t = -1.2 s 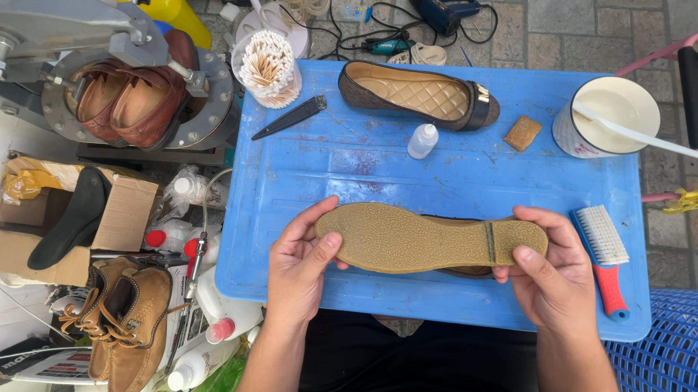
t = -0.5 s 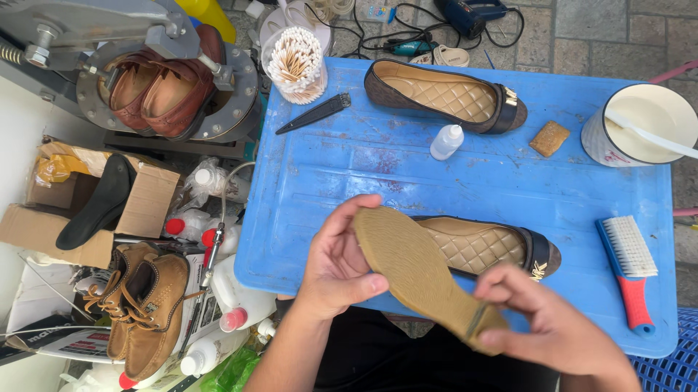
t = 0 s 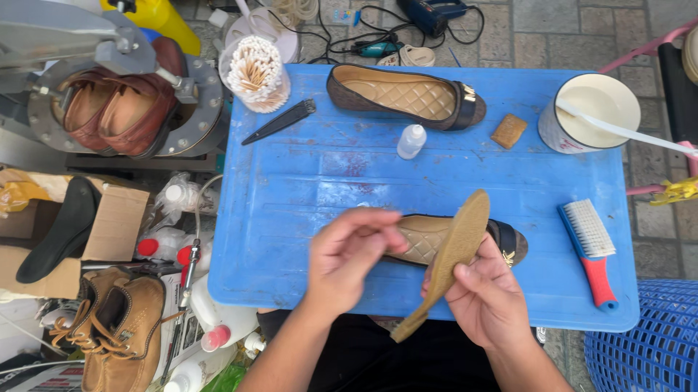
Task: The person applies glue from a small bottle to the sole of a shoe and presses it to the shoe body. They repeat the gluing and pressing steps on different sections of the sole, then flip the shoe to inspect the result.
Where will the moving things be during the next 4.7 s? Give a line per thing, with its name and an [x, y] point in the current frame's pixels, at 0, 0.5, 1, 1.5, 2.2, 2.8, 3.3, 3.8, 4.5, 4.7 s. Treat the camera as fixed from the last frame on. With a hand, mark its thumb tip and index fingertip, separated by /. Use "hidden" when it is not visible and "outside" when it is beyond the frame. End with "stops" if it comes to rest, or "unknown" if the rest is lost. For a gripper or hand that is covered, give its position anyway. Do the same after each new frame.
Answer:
tan rubber sole: [449, 265] [498, 245] [478, 244] [473, 253] stops
brown ballet flat with gold buckle: [406, 98] [406, 98] [393, 89] [420, 164] [456, 149] [481, 154] [480, 153] [477, 164] [422, 187] [424, 187]
small clear glue bottle: [411, 142] [411, 142] [411, 142] [411, 142] [411, 142] [399, 179] [368, 106] [374, 110] stops
left hand: [384, 238]/[394, 216] [362, 123]/[357, 80] [327, 108]/[305, 98] [339, 167]/[321, 159] [338, 167]/[327, 126] [396, 190]/[406, 162] [377, 126]/[367, 97] [366, 129]/[348, 113] [329, 206]/[319, 170] [335, 210]/[322, 169]
right hand: [463, 266]/[456, 230] [502, 245]/[537, 204] [485, 234]/[523, 190] [497, 221]/[554, 150] [554, 183]/[564, 154] [580, 192]/[595, 160] [574, 196]/[588, 163] [568, 206]/[583, 168] [537, 199]/[533, 145] [548, 201]/[533, 140]

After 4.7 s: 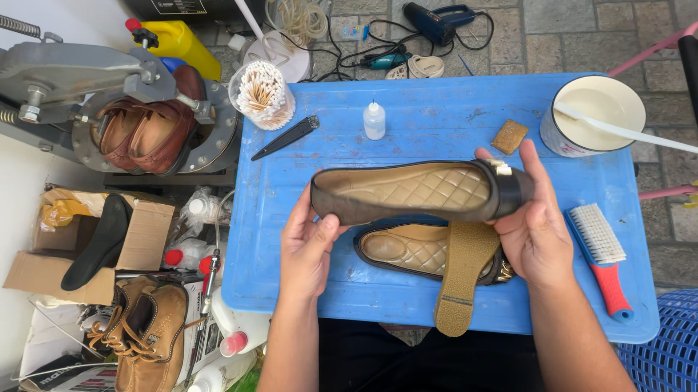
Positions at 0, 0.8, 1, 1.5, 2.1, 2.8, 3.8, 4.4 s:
brown ballet flat with gold buckle: [420, 193] [422, 201] [422, 201] [382, 188] [413, 150] [406, 152] [417, 166] [371, 187]
left hand: [334, 217]/[323, 178] [451, 315]/[398, 296] [412, 288]/[374, 241] [313, 204]/[282, 181] [325, 178]/[312, 147] [329, 183]/[309, 155] [333, 186]/[329, 179] [293, 202]/[306, 188]
right hand: [540, 204]/[525, 143] [446, 295]/[411, 198] [443, 285]/[413, 203] [471, 202]/[467, 142] [493, 167]/[516, 115] [484, 168]/[500, 120] [513, 170]/[512, 130] [451, 198]/[457, 151]

